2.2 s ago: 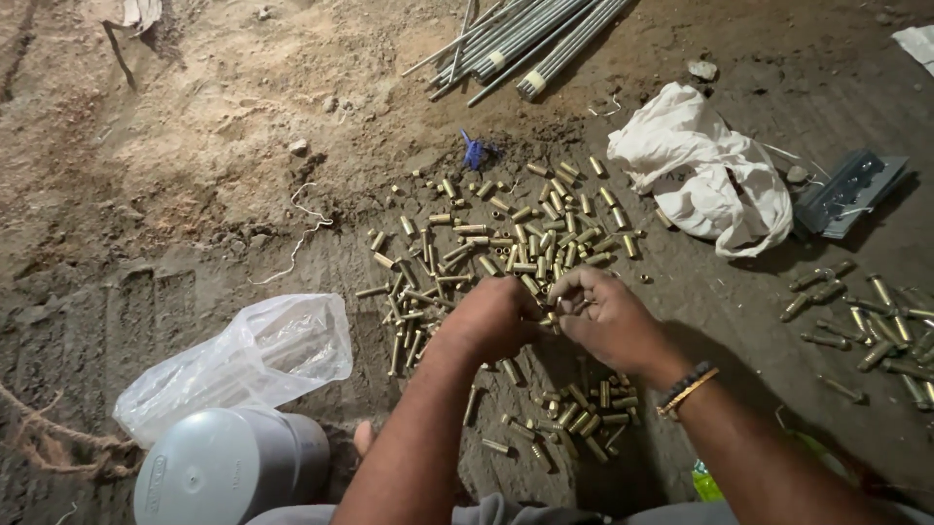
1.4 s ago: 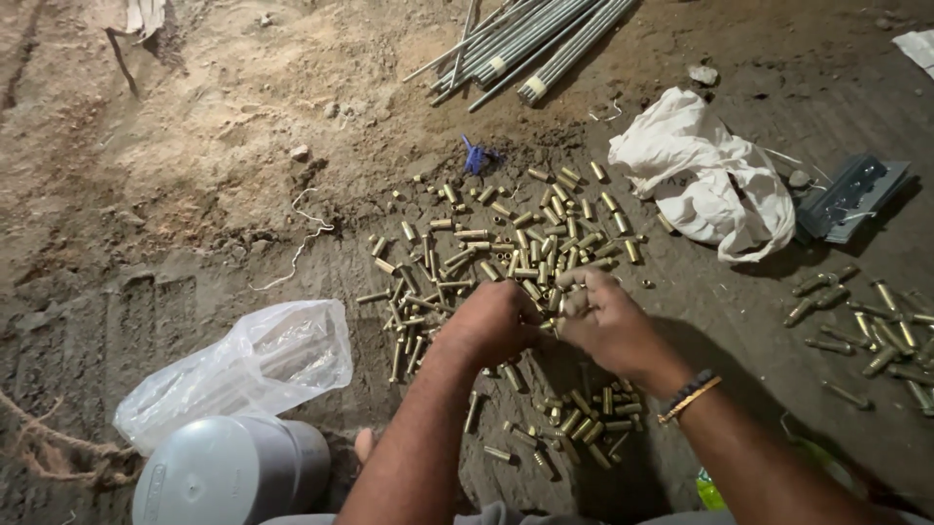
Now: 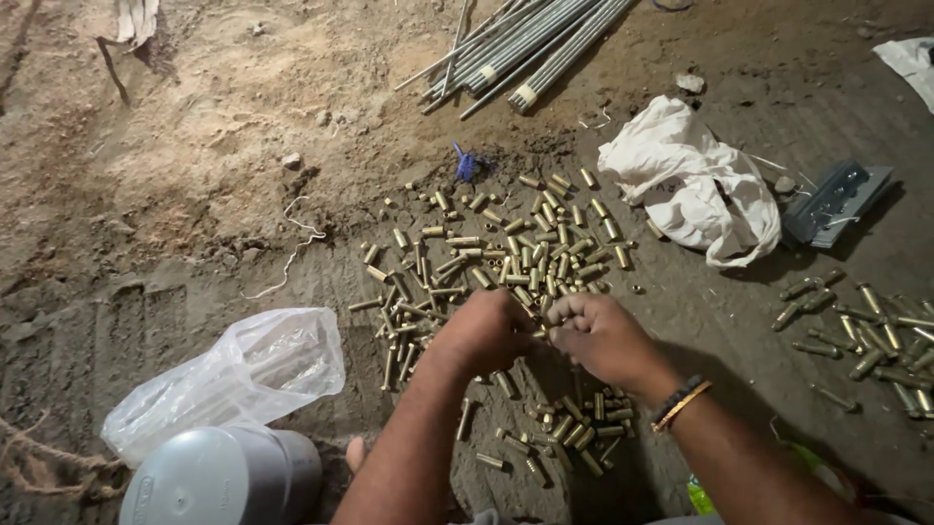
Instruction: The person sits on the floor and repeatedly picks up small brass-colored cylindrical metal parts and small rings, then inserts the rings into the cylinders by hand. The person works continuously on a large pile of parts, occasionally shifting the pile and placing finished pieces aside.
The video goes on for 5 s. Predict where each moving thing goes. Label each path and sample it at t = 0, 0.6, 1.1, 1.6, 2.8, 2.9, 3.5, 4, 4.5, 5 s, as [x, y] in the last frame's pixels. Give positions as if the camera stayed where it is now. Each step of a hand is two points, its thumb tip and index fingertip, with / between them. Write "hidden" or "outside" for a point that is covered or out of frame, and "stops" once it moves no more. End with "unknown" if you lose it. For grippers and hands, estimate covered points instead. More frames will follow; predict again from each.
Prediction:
brass cylindrical sleeve: hidden hidden hidden hidden hidden hidden [565, 330] [556, 310] [548, 317] [547, 322]
brass threaded bolt: hidden hidden hidden hidden hidden hidden [513, 322] [517, 308] [531, 316] [553, 318]
left hand: [535, 347]/[534, 341] [534, 346]/[536, 338] [420, 305]/[406, 270] [352, 285]/[343, 278] [454, 250]/[452, 258] [518, 278]/[520, 287] [502, 327]/[499, 297] [499, 304]/[500, 305] [518, 300]/[520, 307] [551, 312]/[556, 328]
right hand: [551, 330]/[549, 324] [543, 328]/[534, 324] [796, 272]/[808, 271] [680, 297]/[686, 294] [642, 313]/[651, 298] [597, 332]/[593, 305] [557, 344]/[557, 335] [580, 316]/[567, 298] [553, 333]/[566, 310] [604, 319]/[602, 317]

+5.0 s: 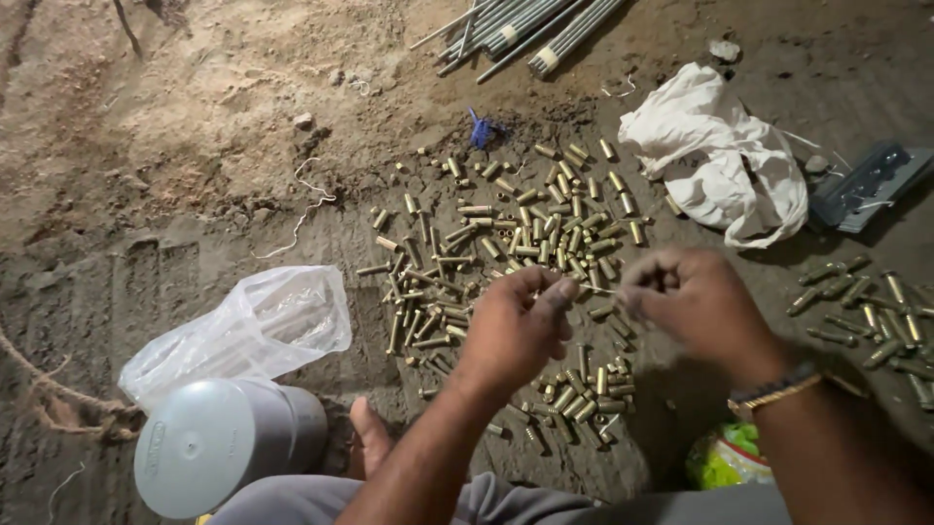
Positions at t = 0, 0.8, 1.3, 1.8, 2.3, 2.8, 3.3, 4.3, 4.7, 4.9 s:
brass cylindrical sleeve: [565, 296] [561, 305] [560, 306] [565, 311] [611, 299] [614, 298] [607, 305] [576, 317] stops
brass threaded bolt: [572, 292] [573, 302] [573, 303] [578, 308] [620, 297] [623, 297] [616, 302] [585, 312] [595, 304] [594, 303]
left hand: [570, 286]/[573, 302] [556, 315]/[563, 308] [544, 313]/[563, 298] [574, 318]/[565, 317] [473, 309]/[445, 230] [417, 284]/[395, 232] [438, 330]/[419, 277] [562, 338]/[556, 332] [468, 325]/[459, 292] [449, 323]/[436, 292]
right hand: [622, 297]/[620, 295] [604, 307]/[592, 297] [595, 307]/[584, 298] [599, 304]/[589, 311] [594, 302]/[591, 317] [594, 304]/[597, 312] [586, 309]/[587, 311] [575, 326]/[568, 319] [593, 313]/[579, 307] [591, 311]/[579, 305]

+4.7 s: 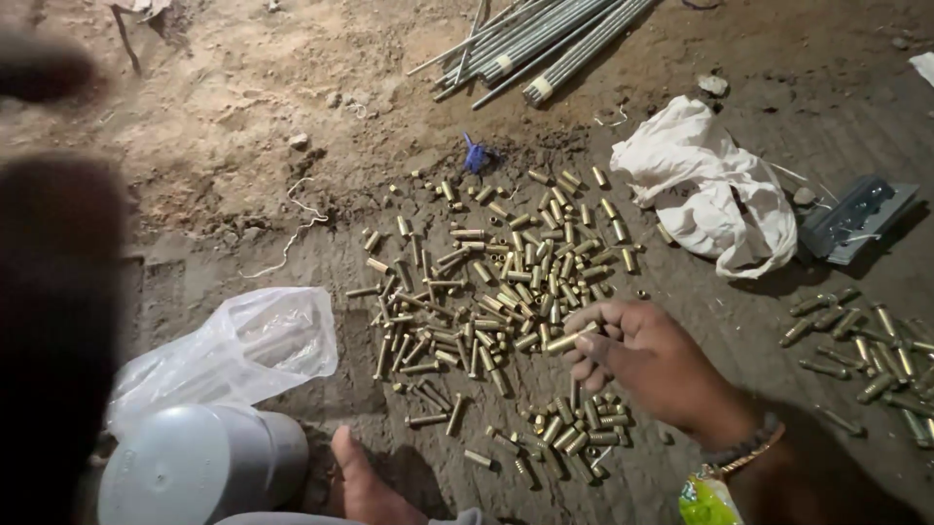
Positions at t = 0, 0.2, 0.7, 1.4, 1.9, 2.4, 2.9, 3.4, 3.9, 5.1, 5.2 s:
brass cylindrical sleeve: [566, 341] [565, 341] [563, 334] [552, 331] [544, 332] [540, 336] [539, 337] [635, 322] hidden hidden hidden
brass threaded bolt: [584, 332] [582, 332] [580, 327] [566, 326] [560, 327] [555, 333] [553, 334] [642, 321] hidden hidden hidden
left hand: [457, 358]/[447, 323] [437, 356]/[424, 323] [565, 350]/[560, 348] [544, 340]/[547, 335] [540, 343]/[542, 340] [541, 344]/[543, 342] [541, 345]/[542, 344] [503, 332]/[488, 295] [480, 326]/[459, 305] [429, 351]/[415, 342] [428, 351]/[414, 344]
right hand: [582, 342]/[567, 335] [580, 340]/[567, 333] [580, 336]/[564, 328] [579, 322]/[570, 314] [584, 337]/[585, 284] [580, 308]/[573, 289] [567, 326]/[560, 291] [648, 311]/[654, 321] [623, 328]/[623, 320] [472, 401]/[488, 394] [491, 394]/[497, 387]

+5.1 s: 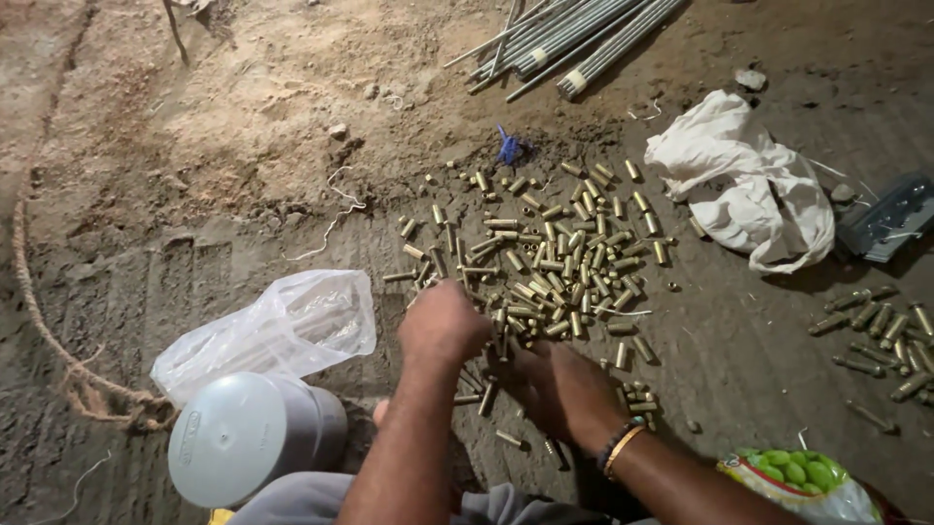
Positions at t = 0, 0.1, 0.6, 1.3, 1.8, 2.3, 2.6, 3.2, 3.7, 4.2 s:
brass sleeve anchor bolt: hidden hidden hidden hidden [504, 267] [603, 306] hidden hidden hidden hidden
left hand: [477, 330]/[463, 322] [476, 330]/[462, 324] [537, 397]/[515, 373] [481, 330]/[477, 325] [488, 329]/[479, 315] [506, 359]/[493, 347] [576, 431]/[559, 405] [399, 302]/[381, 295] [418, 317]/[416, 306] [449, 340]/[441, 331]
right hand: [516, 381]/[530, 377] [534, 376]/[539, 371] [560, 336]/[540, 295] [547, 251]/[550, 252] [509, 264]/[509, 251] [609, 314]/[598, 287] [801, 366]/[808, 357] [652, 392]/[657, 374] [653, 389]/[652, 370] [648, 387]/[648, 366]

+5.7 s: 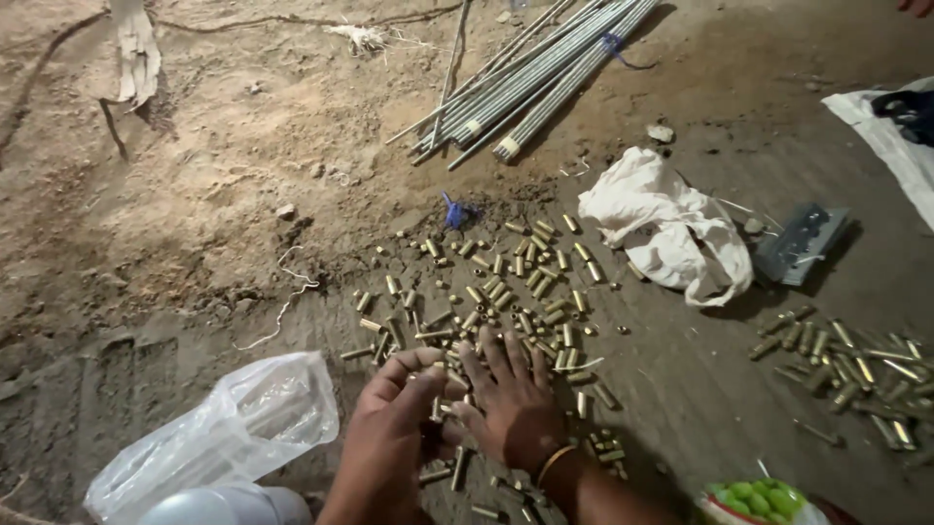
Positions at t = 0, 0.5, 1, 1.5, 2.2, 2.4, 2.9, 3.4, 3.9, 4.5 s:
brass sleeve anchor bolt: [438, 391] [448, 403] [468, 404] [490, 406] [522, 406] [520, 407] [529, 407] stops
left hand: [434, 367]/[440, 362] [458, 399]/[458, 394] [488, 445]/[481, 438] [502, 424]/[492, 407] [517, 426]/[502, 408] [520, 423]/[509, 408] [534, 429]/[514, 415] [526, 417]/[507, 411] [521, 412]/[506, 411] [520, 423]/[509, 421]
right hand: [459, 408]/[468, 340] [551, 368]/[550, 355] [659, 292]/[664, 270] [542, 367]/[549, 369] [537, 413]/[528, 389] [531, 394]/[531, 419] [531, 418]/[522, 393] [547, 409]/[535, 388] [548, 398]/[534, 378] [536, 396]/[538, 418]

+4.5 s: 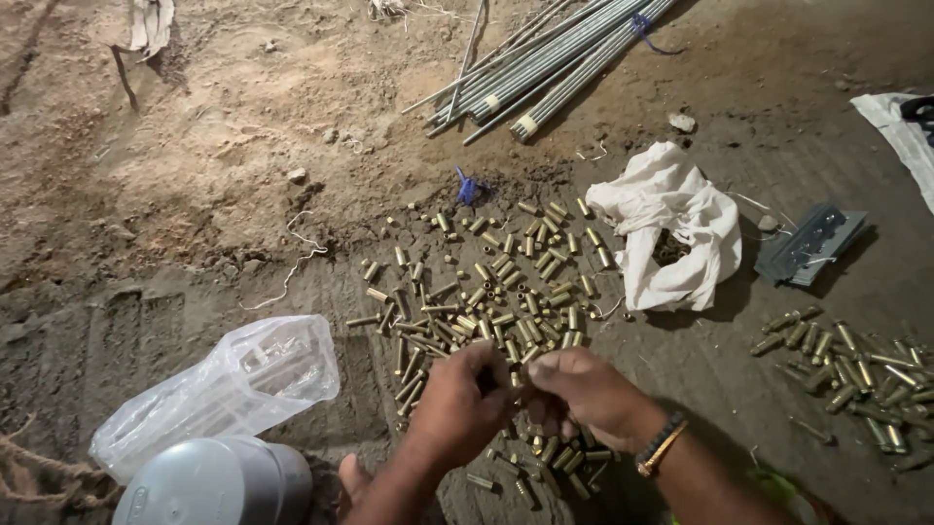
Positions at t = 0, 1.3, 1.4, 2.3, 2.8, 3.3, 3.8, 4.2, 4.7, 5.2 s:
white cloth bag: [667, 226] [667, 226] [667, 226] [680, 207] [682, 205] [707, 212] [687, 215] stops
handful of small brass rings: hidden hidden hidden hidden hidden hidden [738, 295] [662, 386] stops
left hand: [511, 395]/[500, 392] [512, 384]/[511, 370] [503, 391]/[508, 360] [480, 406]/[504, 383] [491, 405]/[510, 381] [480, 413]/[500, 388] [463, 415]/[480, 390] [453, 412]/[476, 384] [464, 405]/[477, 391] [483, 401]/[482, 387]
right hand: [527, 371]/[527, 393] [601, 301]/[598, 298] [619, 279]/[621, 271] [684, 231]/[682, 207] [667, 229]/[689, 227] [727, 195]/[720, 190] [738, 260]/[724, 283] [710, 328]/[711, 338] [706, 356]/[705, 350] [676, 365]/[673, 361]

